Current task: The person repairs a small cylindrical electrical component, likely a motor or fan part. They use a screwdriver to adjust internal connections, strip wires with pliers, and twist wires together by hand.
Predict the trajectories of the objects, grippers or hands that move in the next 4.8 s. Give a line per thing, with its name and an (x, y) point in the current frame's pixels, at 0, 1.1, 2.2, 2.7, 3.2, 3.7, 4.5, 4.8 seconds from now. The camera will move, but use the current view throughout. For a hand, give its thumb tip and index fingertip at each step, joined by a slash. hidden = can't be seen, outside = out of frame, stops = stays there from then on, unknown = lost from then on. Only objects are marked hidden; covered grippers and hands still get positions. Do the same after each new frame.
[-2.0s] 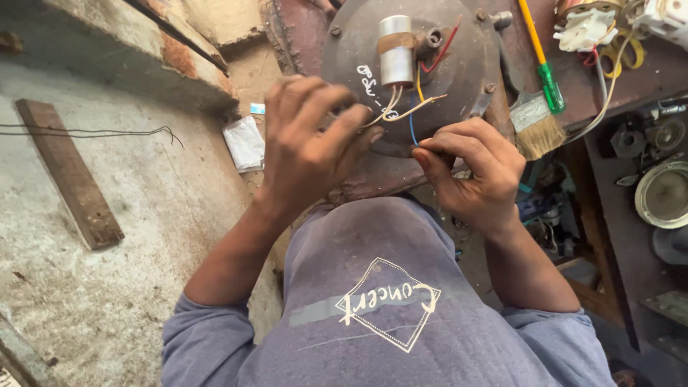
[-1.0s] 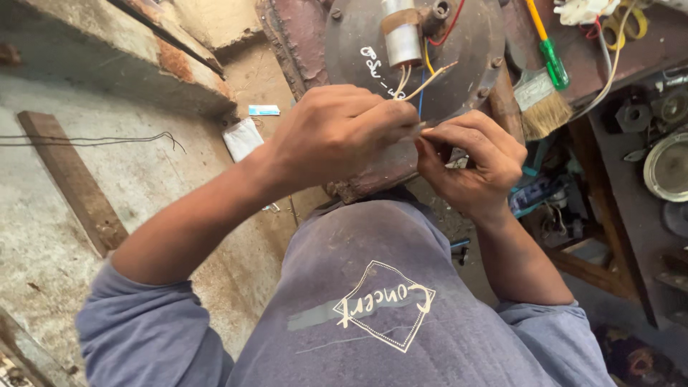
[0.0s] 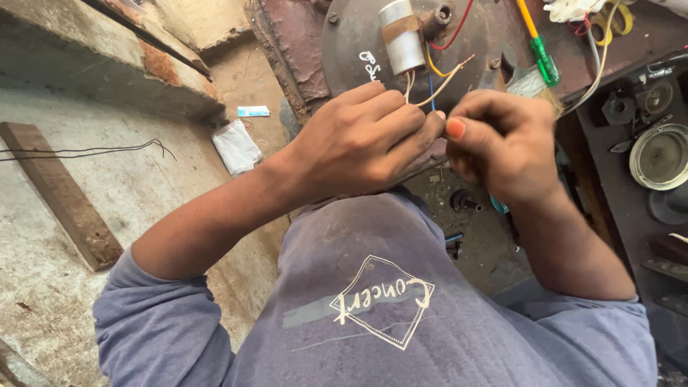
round ceiling fan motor with capacitor and wires: (415, 48) (417, 52) (419, 55) (421, 45) (449, 32) (441, 22) (375, 66) (370, 74)
left hand: (418, 143)/(435, 118) (425, 137)/(444, 124) (439, 142)/(460, 125) (447, 142)/(461, 127) (444, 124)/(460, 111) (446, 119)/(459, 107) (367, 102)/(375, 24) (303, 80)/(360, 32)
right hand: (443, 126)/(451, 119) (462, 131)/(473, 118) (473, 130)/(482, 123) (471, 141)/(479, 131) (494, 134)/(494, 128) (477, 133)/(505, 119) (464, 77)/(478, 54) (396, 67)/(392, 34)

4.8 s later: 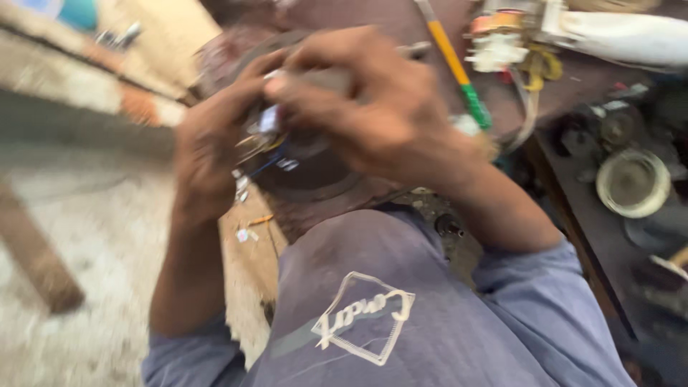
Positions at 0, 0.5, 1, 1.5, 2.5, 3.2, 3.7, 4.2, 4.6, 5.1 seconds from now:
round ceiling fan motor with capacitor and wires: (306, 113) (322, 109) (309, 90) (338, 83) stops
black two-lead power cable: hidden hidden hidden hidden hidden (208, 192) (205, 209) (246, 192) (130, 217) (78, 192)
left hand: (205, 131)/(279, 80) (252, 150)/(271, 140) (219, 104)/(221, 95) (158, 81)/(149, 71) outside (130, 121)/(110, 114) (165, 115)/(151, 107) (234, 185)/(234, 174) (299, 231)/(300, 218) (248, 196)/(243, 181)
right hand: (307, 110)/(287, 86) (340, 148)/(347, 122) (360, 138)/(370, 113) (424, 178)/(440, 161) (332, 256)/(334, 248) (239, 142)/(226, 149) (199, 207)/(190, 207) (280, 209)/(274, 179) (307, 217)/(309, 204) (390, 191)/(397, 164)

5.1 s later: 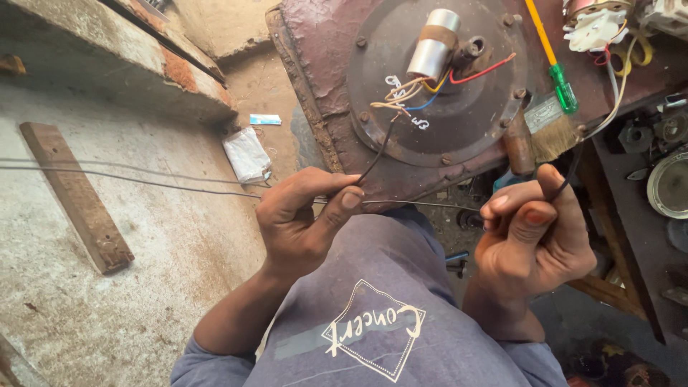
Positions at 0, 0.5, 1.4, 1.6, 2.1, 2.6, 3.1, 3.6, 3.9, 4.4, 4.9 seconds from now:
round ceiling fan motor with capacitor and wires: (439, 75) (439, 75) (439, 75) (439, 75) (439, 75) (423, 73) (425, 83) (464, 104) (470, 96) (456, 112) (428, 117)
black two-lead power cable: (215, 188) (223, 185) (204, 177) (226, 201) (202, 172) (251, 139) stops
small yellow tester screwdriver: (498, 106) (498, 106) (498, 106) (498, 106) (498, 106) (496, 112) (495, 118) (493, 125) (575, 137) (527, 178) (556, 152)
left hand: (356, 195)/(353, 178) (363, 207)/(358, 188) (332, 219)/(325, 202) (325, 223)/(319, 211) (176, 168)/(153, 166) (306, 99)/(285, 37) (387, 153)/(395, 40) (437, 146)/(434, 116) (446, 154)/(455, 137) (457, 150)/(452, 145) (422, 135)/(408, 134)
right hand: (534, 207)/(542, 176) (538, 183)/(553, 159) (524, 241)/(534, 210) (389, 242)/(405, 221) (412, 217)/(416, 207) (460, 101)/(499, 67) (456, 112)/(484, 85) (497, 94)/(501, 80) (534, 131)/(535, 121) (483, 143)/(491, 136) (506, 121)/(517, 114)

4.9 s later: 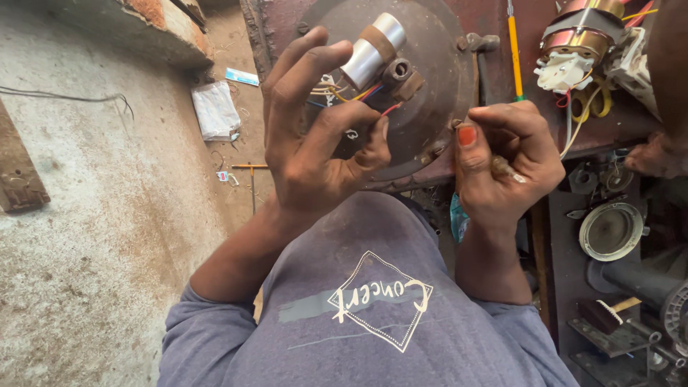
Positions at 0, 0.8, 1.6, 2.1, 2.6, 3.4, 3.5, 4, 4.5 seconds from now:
round ceiling fan motor with capacitor and wires: (385, 86) (410, 76) (416, 83) stops
small yellow tester screwdriver: (505, 170) (457, 151) (460, 140) (461, 140) (460, 134) (460, 141) (465, 139) (467, 140) (469, 144)
left hand: (381, 117)/(368, 111) (390, 112)/(375, 98) (391, 119)/(379, 102) (387, 115)/(376, 99) (386, 117)/(375, 99) (391, 121)/(378, 105) stops
right hand: (466, 125)/(477, 121) (444, 155)/(468, 130) (447, 143)/(468, 123) (450, 149)/(477, 134) (458, 140)/(475, 125) (463, 154)/(482, 133) stops

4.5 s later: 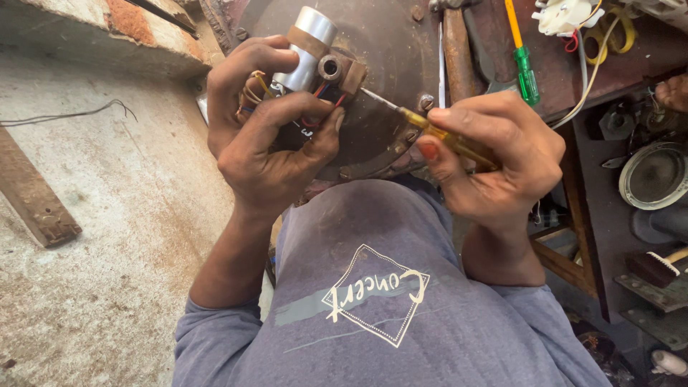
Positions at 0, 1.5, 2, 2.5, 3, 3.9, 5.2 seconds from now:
round ceiling fan motor with capacitor and wires: (340, 81) (353, 86) (356, 64) (357, 69) (359, 75) (361, 70) (306, 53)
small yellow tester screwdriver: (426, 126) (433, 144) (417, 116) (437, 123) (427, 115) (366, 97) (370, 98)
left hand: (341, 115)/(322, 101) (365, 114)/(337, 117) (351, 108)/(323, 96) (344, 103)/(319, 97) (346, 98)/(319, 93) (343, 86)/(317, 92) (278, 76)/(254, 64)
right hand: (422, 139)/(441, 112) (407, 157)/(436, 123) (414, 139)/(424, 111) (436, 136)/(442, 111) (434, 136)/(445, 106) (375, 120)/(372, 117) (381, 115)/(373, 117)

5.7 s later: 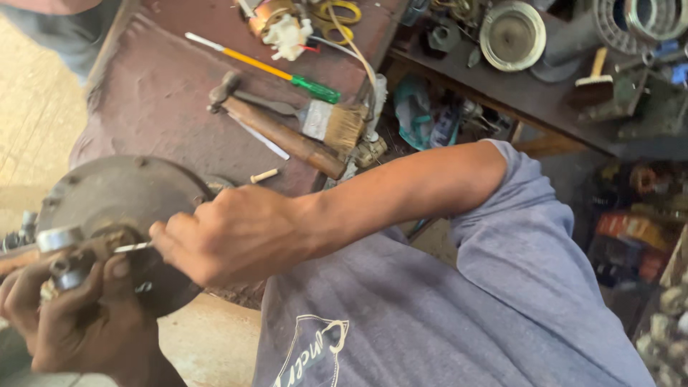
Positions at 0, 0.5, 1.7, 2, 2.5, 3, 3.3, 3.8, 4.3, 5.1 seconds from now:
round ceiling fan motor with capacitor and wires: (124, 236) (129, 231) (100, 269) (95, 274) (91, 273) (109, 273) (117, 264) (132, 255) (127, 262) (114, 278)
small yellow tester screwdriver: (156, 244) (168, 225) (160, 259) (179, 295) (175, 320) (203, 298) (216, 290) (232, 283) (223, 292) hidden
left hand: (120, 269)/(107, 277) (134, 242)/(118, 263) (115, 303)/(83, 311) (122, 304)/(99, 310) (130, 314)/(104, 314) (142, 315)/(127, 308) (150, 308)/(141, 302) (190, 303)/(171, 295) (188, 305)/(163, 301) (157, 308)/(139, 304)
right hand: (180, 256)/(165, 229) (180, 242)/(166, 221) (136, 276)/(114, 251) (144, 292)/(115, 294) (171, 316)/(112, 309) (170, 294)/(150, 290) (182, 291)/(164, 291) (224, 267)/(178, 279) (191, 292)/(172, 287) (272, 209)/(263, 195)

